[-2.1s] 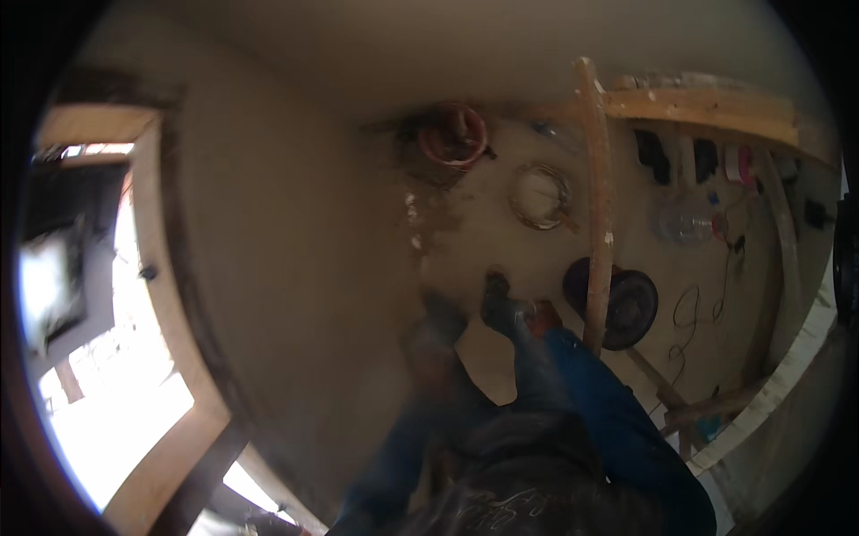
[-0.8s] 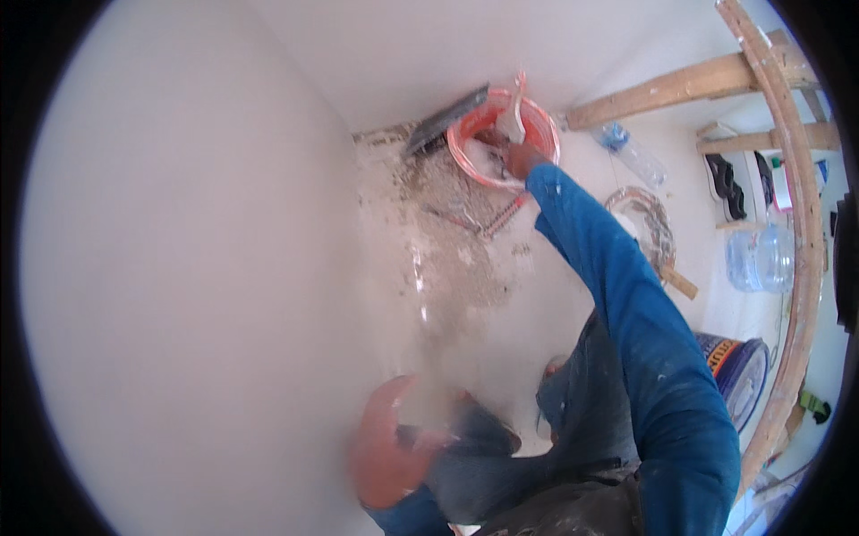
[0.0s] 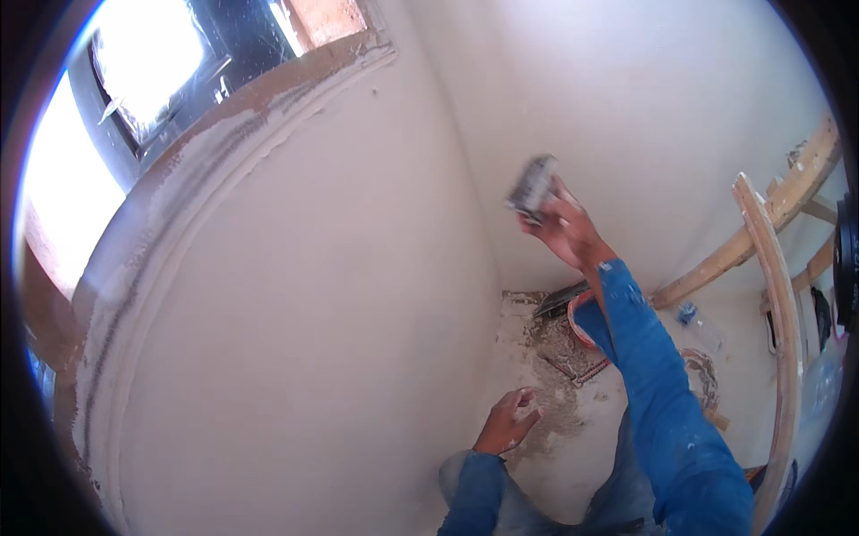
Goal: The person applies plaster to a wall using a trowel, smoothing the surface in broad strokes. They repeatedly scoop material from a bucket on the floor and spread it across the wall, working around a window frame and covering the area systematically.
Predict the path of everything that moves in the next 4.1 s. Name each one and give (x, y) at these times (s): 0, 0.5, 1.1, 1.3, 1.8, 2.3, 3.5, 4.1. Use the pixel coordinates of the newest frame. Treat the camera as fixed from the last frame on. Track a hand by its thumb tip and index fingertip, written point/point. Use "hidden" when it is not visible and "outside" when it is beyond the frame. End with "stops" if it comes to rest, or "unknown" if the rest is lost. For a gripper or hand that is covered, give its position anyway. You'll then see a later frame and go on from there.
small black sponge float: (533, 188) (435, 66) (427, 79) (416, 61) (397, 82) (368, 139) (288, 172) (190, 378)
right hand: (542, 203)/(531, 178) (439, 65)/(445, 47) (433, 64)/(436, 51) (420, 64)/(421, 47) (406, 80)/(406, 59) (387, 118)/(380, 92) (301, 207)/(270, 178) (242, 350)/(197, 345)

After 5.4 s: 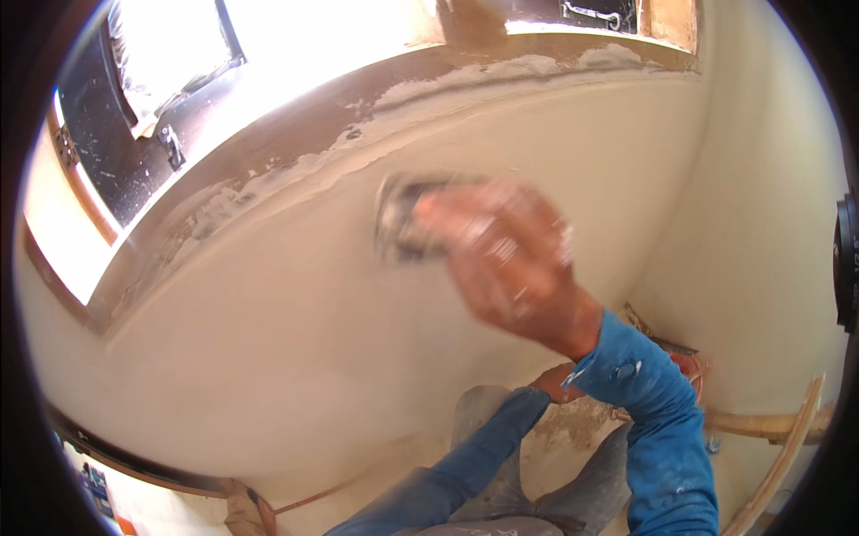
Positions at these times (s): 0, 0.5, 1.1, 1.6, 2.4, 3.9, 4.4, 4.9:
small black sponge float: (411, 217) (332, 222) (551, 159) (346, 206) (396, 187) (597, 123) (442, 154) (659, 110)
left hand: (588, 392)/(585, 372) (588, 388)/(584, 367) (569, 390)/(566, 369) unknown
right hand: (450, 222)/(422, 199) (394, 245)/(356, 231) (555, 156)/(570, 128) (375, 235)/(382, 183) (397, 221)/(394, 180) (587, 124)/(607, 114) (454, 194)/(461, 167) (658, 103)/(671, 98)

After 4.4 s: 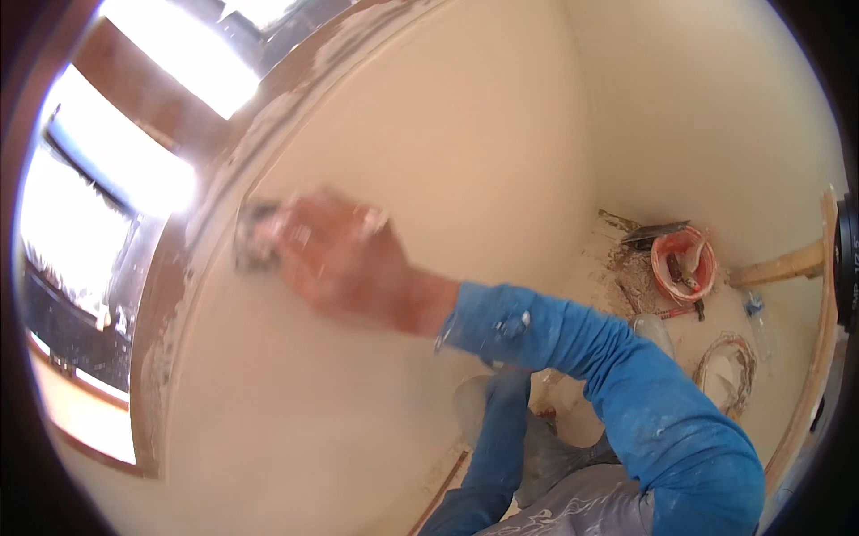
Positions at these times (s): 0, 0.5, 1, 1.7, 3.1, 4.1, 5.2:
small black sponge float: (260, 236) (468, 28) outside outside (486, 15) (272, 283) (209, 375)
left hand: (569, 347)/(555, 329) (567, 346)/(558, 326) (568, 350)/(558, 328) (573, 347)/(568, 325) (541, 401)/(541, 386) outside outside
right hand: (291, 257)/(279, 235) (460, 23)/(476, 7) outside outside (492, 20)/(493, 6) (282, 313)/(272, 275) (228, 406)/(207, 380)

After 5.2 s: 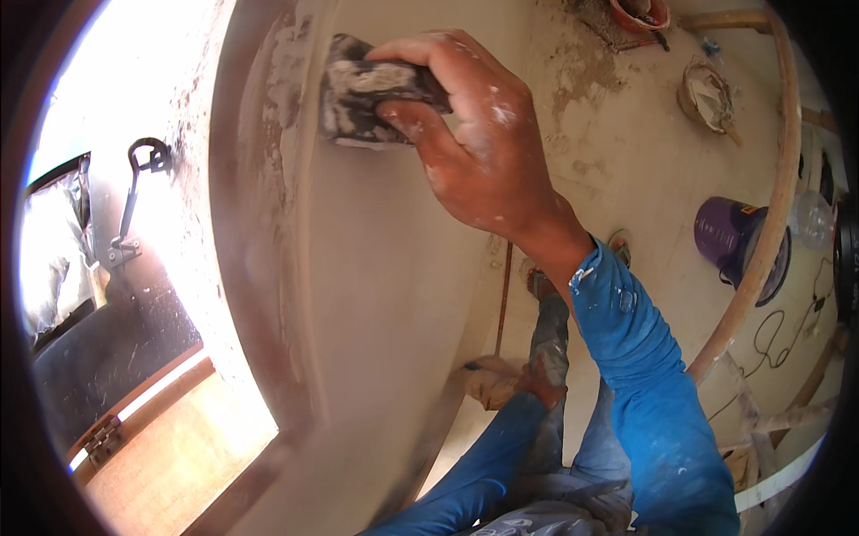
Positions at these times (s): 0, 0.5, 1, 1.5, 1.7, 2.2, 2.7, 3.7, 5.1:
small black sponge float: (370, 96) (378, 151) (398, 90) (385, 333) (383, 164) (419, 68) (391, 192) (359, 326) (715, 353)
left hand: (563, 388)/(538, 352) (564, 389)/(540, 354) (564, 390)/(540, 354) (566, 391)/(542, 354) (565, 387)/(541, 351) (562, 384)/(538, 349) (561, 382)/(541, 349) (565, 376)/(542, 347) (499, 400)/(503, 396)
right hand: (409, 136)/(383, 90) (415, 171)/(392, 180) (417, 121)/(406, 84) (406, 318)/(375, 316) (421, 188)/(395, 200) (431, 101)/(425, 72) (422, 205)/(402, 168) (395, 316)/(360, 305) (712, 361)/(724, 347)

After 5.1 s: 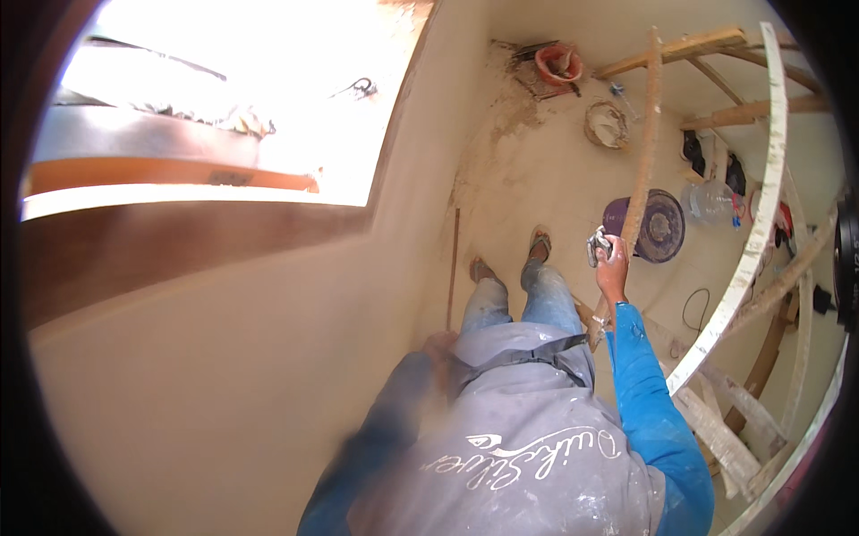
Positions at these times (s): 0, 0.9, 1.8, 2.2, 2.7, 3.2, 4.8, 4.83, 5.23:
small black sponge float: (599, 247) (616, 230) (611, 165) (610, 133) (614, 132) (609, 126) hidden hidden hidden
left hand: (455, 337)/(457, 338) (457, 291)/(456, 286) (471, 213)/(464, 217) (471, 138)/(470, 139) (528, 153)/(515, 161) (547, 142)/(530, 139) (525, 85)/(518, 83) (523, 83)/(516, 81) (514, 86)/(509, 86)
right hand: (599, 253)/(604, 241) (618, 230)/(625, 223) (613, 159)/(618, 162) (613, 126)/(616, 134) (617, 124)/(623, 133) (609, 126)/(616, 126) (552, 77)/(553, 77) (551, 77)/(551, 77) (552, 66)/(557, 69)

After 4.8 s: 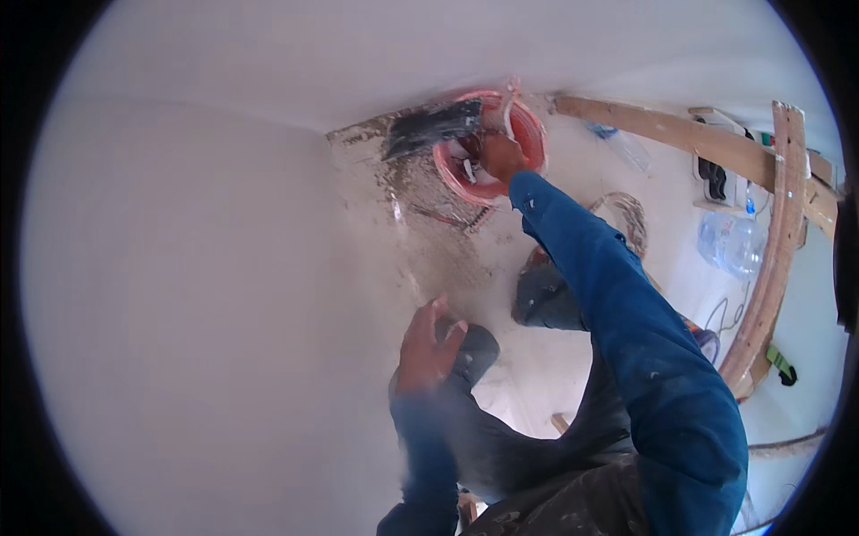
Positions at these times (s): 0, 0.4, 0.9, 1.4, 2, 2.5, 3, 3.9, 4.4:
left hand: (463, 326)/(439, 299) (442, 321)/(426, 302) (429, 486)/(416, 466) (490, 494)/(478, 481) (487, 504)/(479, 489) (491, 506)/(480, 487) (499, 499)/(486, 482) (483, 504)/(478, 486) (490, 498)/(482, 481)
right hand: (483, 153)/(482, 147) (481, 138)/(489, 131) unknown

